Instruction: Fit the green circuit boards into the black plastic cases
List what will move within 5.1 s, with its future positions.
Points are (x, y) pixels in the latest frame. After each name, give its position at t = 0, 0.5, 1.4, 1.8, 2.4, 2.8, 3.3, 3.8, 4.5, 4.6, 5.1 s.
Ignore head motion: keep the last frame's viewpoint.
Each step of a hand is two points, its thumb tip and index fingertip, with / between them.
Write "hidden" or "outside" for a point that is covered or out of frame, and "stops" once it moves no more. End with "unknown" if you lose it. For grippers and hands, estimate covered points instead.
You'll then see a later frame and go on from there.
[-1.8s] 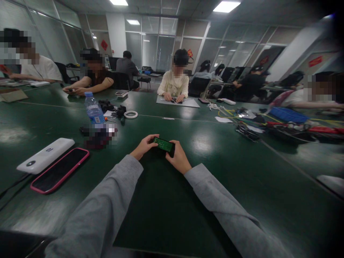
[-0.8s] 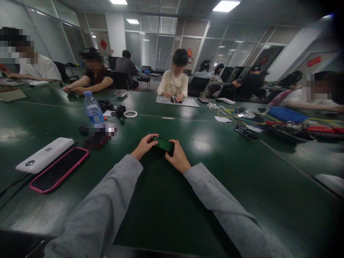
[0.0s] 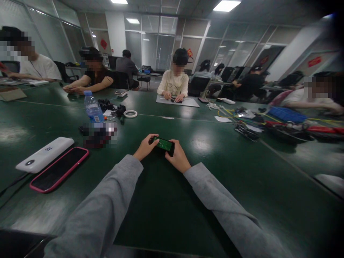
green circuit board: (164, 145) (164, 145) (164, 145) (164, 145) (164, 144) (163, 143) (164, 144) (163, 143) (165, 144) (167, 142) (157, 146)
black plastic case: (164, 145) (165, 145) (165, 146) (165, 145) (165, 145) (165, 144) (166, 144) (166, 142) (169, 143) (172, 142) (160, 144)
left hand: (159, 140)/(159, 136) (158, 141)/(159, 136) (159, 141)/(159, 135) (159, 140)/(158, 135) (156, 137)/(159, 135) (156, 137)/(158, 135) (156, 137)/(158, 134) (153, 136)/(156, 134) (154, 137)/(153, 134) (155, 136)/(155, 134) (150, 133)/(168, 138)
right hand: (167, 152)/(169, 141) (167, 152)/(169, 141) (167, 152)/(169, 141) (167, 152)/(169, 141) (167, 152)/(169, 141) (165, 151)/(169, 141) (169, 145)/(170, 140) (171, 147)/(173, 141) (170, 148)/(174, 140) (173, 146)/(178, 138) (163, 154)/(161, 140)

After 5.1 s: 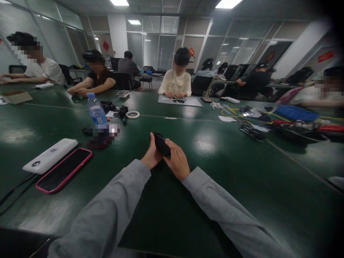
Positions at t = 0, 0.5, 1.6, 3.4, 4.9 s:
black plastic case: (162, 145) (160, 145) (172, 139) hidden (254, 150)
left hand: (153, 134)/(171, 139) (148, 135)/(167, 139) (146, 134)/(162, 135) (148, 132)/(163, 135) (150, 132)/(161, 134)
right hand: (166, 155)/(164, 142) (162, 157)/(162, 142) (176, 145)/(178, 134) unknown

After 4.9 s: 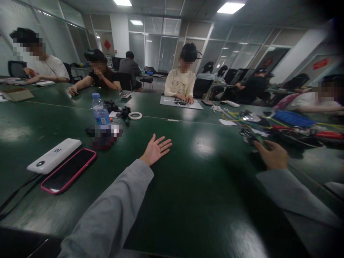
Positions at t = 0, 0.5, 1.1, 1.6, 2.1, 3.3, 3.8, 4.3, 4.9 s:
green circuit board: hidden hidden (216, 145) (170, 147) (174, 145) hidden hidden (162, 147) (160, 146)
black plastic case: (259, 157) (259, 157) (215, 148) (174, 151) (177, 149) (166, 148) (169, 148) (171, 149) (176, 146)
left hand: (155, 134)/(165, 136) (157, 134)/(166, 136) (157, 135)/(163, 135) (166, 142)/(166, 137) (166, 142)/(165, 139) (161, 139)/(167, 141) (163, 139)/(168, 142) (157, 136)/(168, 140) (152, 136)/(164, 139)

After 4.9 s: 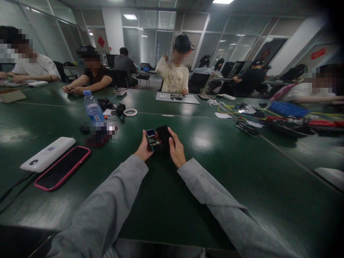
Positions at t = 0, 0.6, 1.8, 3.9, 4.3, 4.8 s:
green circuit board: (153, 140) (154, 140) (154, 140) (263, 143) (261, 140) (235, 141)
black plastic case: (165, 138) (168, 138) (252, 149) stops
left hand: (145, 130)/(157, 133) (147, 130)/(159, 133) (146, 130)/(158, 132) (154, 131)/(163, 133) stops
right hand: (172, 139)/(169, 129) (163, 144)/(172, 132) (244, 145)/(257, 134) (264, 144)/(277, 141) (256, 142)/(270, 140) unknown

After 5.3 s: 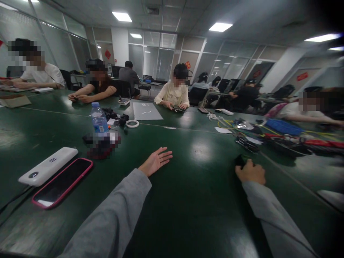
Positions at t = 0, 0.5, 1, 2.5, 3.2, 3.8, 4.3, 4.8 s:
green circuit board: (209, 159) (178, 159) (179, 152) hidden (157, 151) (158, 153) (153, 151) (154, 151)
black plastic case: (224, 167) (181, 165) (183, 156) (165, 154) (169, 150) (180, 153) (268, 172) (274, 183)
left hand: (162, 148)/(166, 147) (159, 146)/(163, 145) (162, 149)/(167, 149) (155, 142)/(169, 147) (153, 142)/(164, 145) (152, 142)/(163, 145) (148, 141)/(159, 143) (148, 142)/(160, 143)

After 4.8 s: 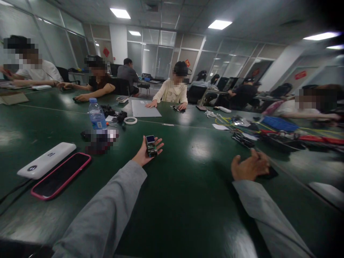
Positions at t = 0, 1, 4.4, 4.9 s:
green circuit board: (151, 145) (167, 144) hidden hidden
left hand: (146, 137)/(157, 138) (150, 135)/(165, 137) (149, 137)/(157, 139) (149, 138)/(157, 139)

